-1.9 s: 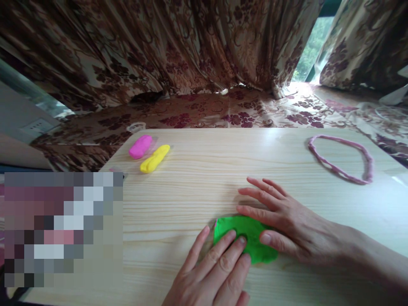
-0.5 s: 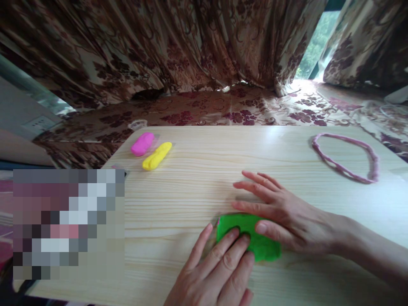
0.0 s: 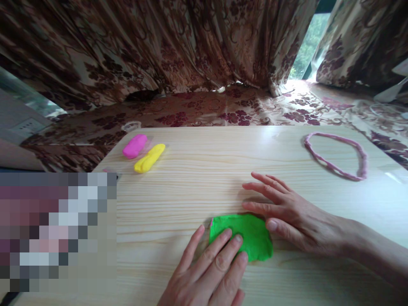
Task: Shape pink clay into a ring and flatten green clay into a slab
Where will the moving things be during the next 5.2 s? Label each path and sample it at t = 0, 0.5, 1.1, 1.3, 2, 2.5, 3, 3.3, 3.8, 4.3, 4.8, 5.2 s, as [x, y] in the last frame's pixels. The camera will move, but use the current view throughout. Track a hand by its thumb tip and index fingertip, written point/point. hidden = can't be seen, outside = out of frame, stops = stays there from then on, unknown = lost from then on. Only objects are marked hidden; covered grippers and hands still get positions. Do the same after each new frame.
flat green clay slab: [242, 237] [242, 238] [245, 242] [245, 241] [246, 237] [244, 236] [244, 235] [245, 236] [247, 240] [257, 234] [248, 224] [265, 255]
left hand: [238, 279]/[246, 259] [239, 281]/[246, 261] [220, 234]/[235, 214] [228, 225]/[235, 221] [236, 270]/[246, 236] [256, 294]/[254, 243] [256, 293]/[254, 241] [248, 281]/[254, 239] [251, 288]/[258, 235] [285, 245]/[268, 198] [293, 242]/[272, 195] [263, 217]/[255, 176]
right hand: [266, 231]/[242, 209] [270, 233]/[244, 215] [293, 209]/[277, 201] [297, 220]/[290, 227] [265, 205]/[243, 195] [252, 192]/[227, 189] [255, 200]/[231, 183] [252, 201]/[227, 185] [286, 172]/[258, 164] [339, 192]/[305, 182] [336, 196]/[303, 187] [334, 201]/[302, 195]

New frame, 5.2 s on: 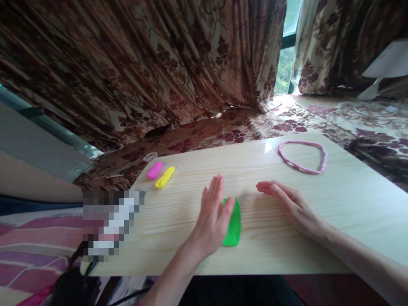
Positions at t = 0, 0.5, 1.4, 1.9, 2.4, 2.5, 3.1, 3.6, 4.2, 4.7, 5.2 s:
flat green clay slab: [230, 222] [233, 216] [231, 217] [226, 207] [230, 211] [224, 207] [223, 207] [223, 208] [230, 212] [227, 209] [227, 210]
left hand: [229, 201]/[224, 177] [251, 220]/[239, 192] [232, 196]/[236, 186] [212, 200]/[212, 193] [241, 252]/[237, 214] [240, 250]/[236, 213] [235, 242]/[235, 214] [238, 248]/[235, 213] [238, 251]/[235, 213] [231, 238]/[237, 220] [233, 242]/[237, 220]
right hand: [271, 186]/[259, 186] [271, 187]/[259, 188] [269, 186]/[259, 190] [243, 212]/[236, 211] [216, 174]/[205, 185] [215, 178]/[204, 188] [205, 184]/[198, 193] [204, 182]/[194, 192] [216, 177]/[205, 183] [234, 197]/[222, 193] [231, 194]/[221, 196]

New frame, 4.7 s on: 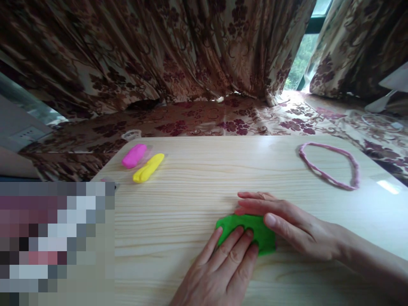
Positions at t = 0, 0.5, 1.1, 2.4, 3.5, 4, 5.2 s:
left hand: [250, 283]/[258, 251] [252, 290]/[257, 251] [259, 305]/[257, 250] outside/[258, 250] [235, 226]/[240, 219] [229, 253]/[234, 232] [243, 268]/[248, 235]
right hand: [263, 222]/[241, 210] [259, 216]/[239, 215] [245, 215]/[225, 215] [266, 211]/[249, 212] [275, 223]/[280, 224] [256, 207]/[252, 212] [263, 211]/[253, 213]

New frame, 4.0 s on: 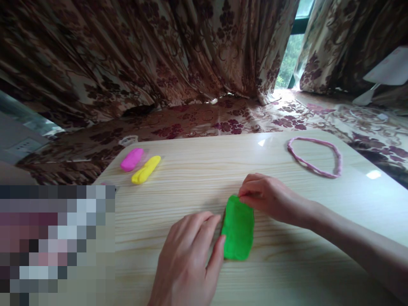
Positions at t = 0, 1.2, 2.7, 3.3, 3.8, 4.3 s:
flat green clay slab: [238, 228] [239, 226] [249, 242] [241, 227] stops
left hand: [220, 238]/[225, 220] [235, 252]/[238, 223] [223, 215]/[230, 209] [220, 254]/[229, 230] [247, 276]/[244, 240] [250, 275]/[245, 239]
right hand: [245, 198]/[242, 203] [251, 201]/[243, 204] [242, 209]/[236, 206] [251, 209]/[238, 208] [245, 209]/[238, 219] [237, 208]/[226, 214]

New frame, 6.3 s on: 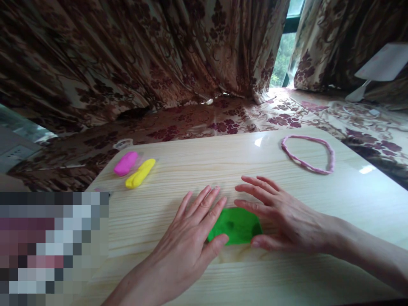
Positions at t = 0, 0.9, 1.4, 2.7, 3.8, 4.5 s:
flat green clay slab: [234, 226] [231, 227] [231, 228] [228, 255] [228, 261] [228, 262]
left hand: [221, 235]/[227, 200] [216, 238]/[217, 202] [208, 228]/[213, 216] [220, 237]/[219, 219] [228, 240]/[230, 225] [223, 231]/[226, 225]
right hand: [256, 249]/[236, 207] [248, 261]/[228, 223] [248, 225]/[240, 215] [245, 256]/[216, 218] [245, 244]/[218, 213] [237, 249]/[212, 211]

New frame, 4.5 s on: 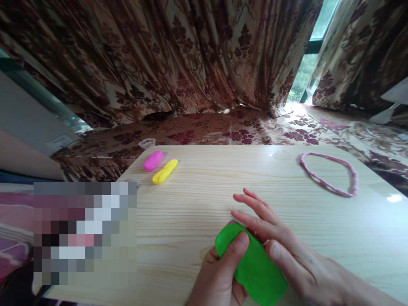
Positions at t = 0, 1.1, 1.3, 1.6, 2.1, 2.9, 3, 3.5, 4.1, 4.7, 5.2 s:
flat green clay slab: [253, 263] [255, 256] [254, 256] [257, 260] [244, 245] [254, 241] stops
left hand: [249, 233]/[251, 229] [235, 234]/[245, 222] [235, 236]/[244, 224] [241, 238]/[250, 228] [233, 229]/[232, 213] [237, 246]/[248, 224] [237, 245]/[247, 224] [223, 239]/[237, 224] [234, 245]/[243, 223] stops
right hand: [264, 252]/[241, 213] [303, 234]/[254, 202] [300, 244]/[258, 204] [295, 239]/[253, 202] [268, 234]/[261, 222] [264, 255]/[247, 220] [263, 255]/[246, 221] [263, 252]/[250, 227] [274, 256]/[259, 223] [265, 270]/[248, 225] [262, 270]/[243, 223]

